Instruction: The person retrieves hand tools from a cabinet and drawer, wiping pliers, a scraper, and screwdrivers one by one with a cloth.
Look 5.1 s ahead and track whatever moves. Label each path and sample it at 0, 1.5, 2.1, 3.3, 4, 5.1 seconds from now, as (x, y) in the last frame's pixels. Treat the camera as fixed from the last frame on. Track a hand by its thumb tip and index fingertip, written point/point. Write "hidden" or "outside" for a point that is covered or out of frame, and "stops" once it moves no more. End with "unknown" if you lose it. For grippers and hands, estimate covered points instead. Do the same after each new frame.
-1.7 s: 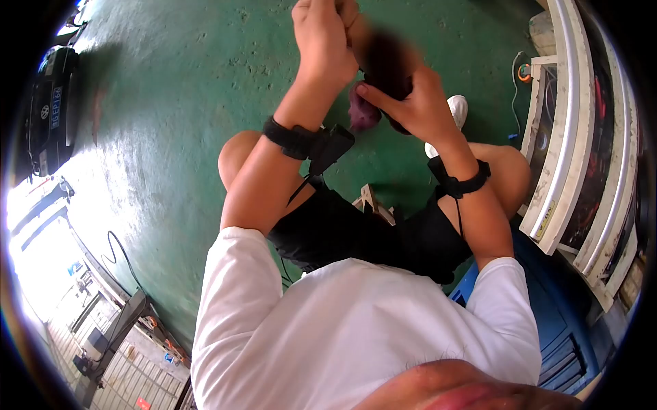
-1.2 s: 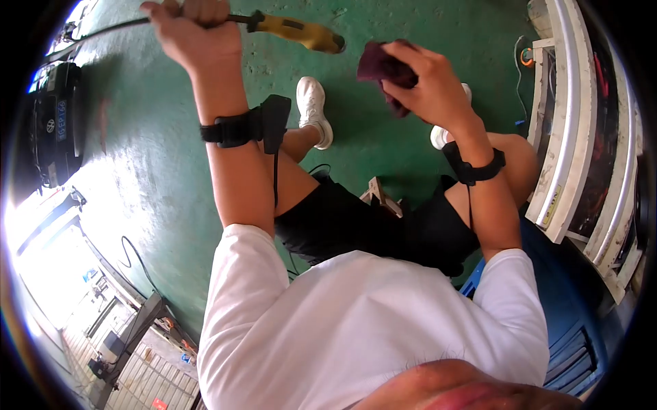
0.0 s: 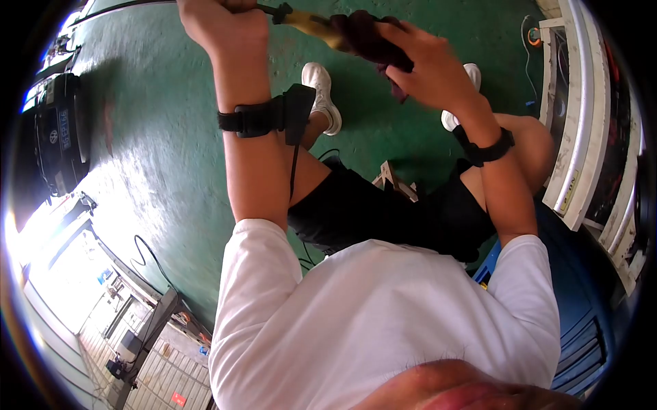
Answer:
long yellow-handled screwdriver: (261, 9) hidden (308, 24) (264, 22) (192, 85) (201, 81)
maroon cloth: (372, 43) (383, 50) (384, 61) (348, 68) (268, 101) (274, 110)
right hand: (388, 68)/(371, 21) (388, 92)/(375, 28) (389, 108)/(377, 41) (342, 99)/(344, 70) (282, 131)/(257, 92) (266, 114)/(258, 94)

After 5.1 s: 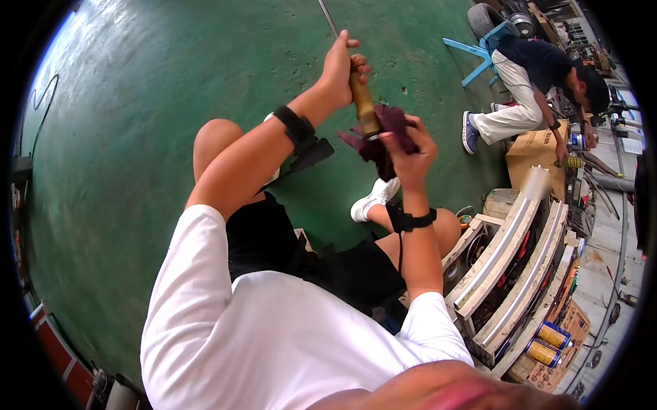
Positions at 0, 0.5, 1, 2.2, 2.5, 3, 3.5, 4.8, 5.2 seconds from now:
long yellow-handled screwdriver: (351, 64) (410, 113) (376, 101) (395, 94) (383, 65) (364, 99) (357, 88) (363, 120) (364, 129)
maroon cloth: (386, 137) (423, 122) (441, 143) (404, 118) (446, 110) (383, 118) (405, 135) (381, 149) (370, 154)
left hand: (347, 32)/(360, 44) (407, 115)/(392, 123) (396, 115)/(368, 95) (363, 91)/(359, 90) (354, 65)/(346, 68) (356, 96)/(351, 93) (327, 73)/(319, 77) (344, 103)/(344, 102) (348, 115)/(351, 114)
right hand: (380, 134)/(390, 122) (448, 130)/(434, 94) (476, 134)/(465, 114) (428, 125)/(416, 91) (476, 143)/(478, 113) (392, 120)/(403, 101) (413, 135)/(418, 119) (387, 155)/(393, 138) (372, 158)/(377, 140)

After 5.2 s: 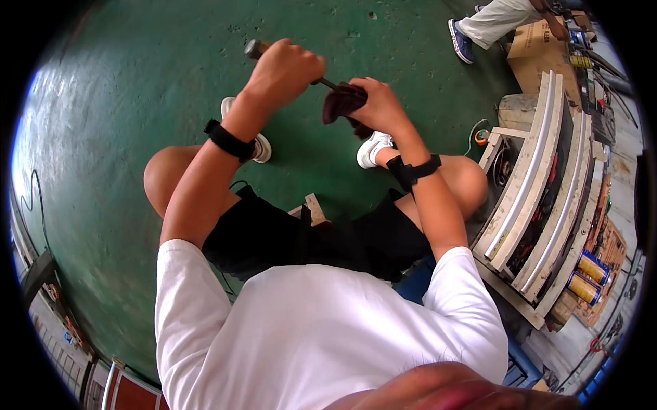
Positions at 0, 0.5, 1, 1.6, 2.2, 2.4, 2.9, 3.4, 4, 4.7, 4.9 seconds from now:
long yellow-handled screwdriver: (324, 81) (307, 65) (393, 38) (372, 50) (401, 47) (383, 54) (398, 52) (438, 23) (382, 38) (403, 45) (430, 45)
maroon cloth: (345, 105) (342, 97) (368, 66) (361, 76) (366, 65) (351, 70) (350, 68) (361, 57) (338, 58) (363, 61) (387, 59)
left hand: (299, 73)/(301, 71) (319, 50)/(356, 50) (345, 79)/(339, 38) (359, 96)/(353, 52) (359, 88)/(348, 71) (349, 85)/(339, 69) (341, 89)/(339, 75) (348, 87)/(348, 78) (342, 81)/(351, 68) (335, 79)/(333, 60) (338, 90)/(340, 70)
right hand: (348, 109)/(348, 86) (339, 101)/(334, 80) (373, 70)/(371, 46) (361, 81)/(361, 55) (374, 73)/(371, 51) (358, 76)/(354, 52) (347, 79)/(346, 46) (360, 67)/(359, 39) (338, 69)/(334, 41) (374, 61)/(379, 31) (402, 60)/(409, 35)

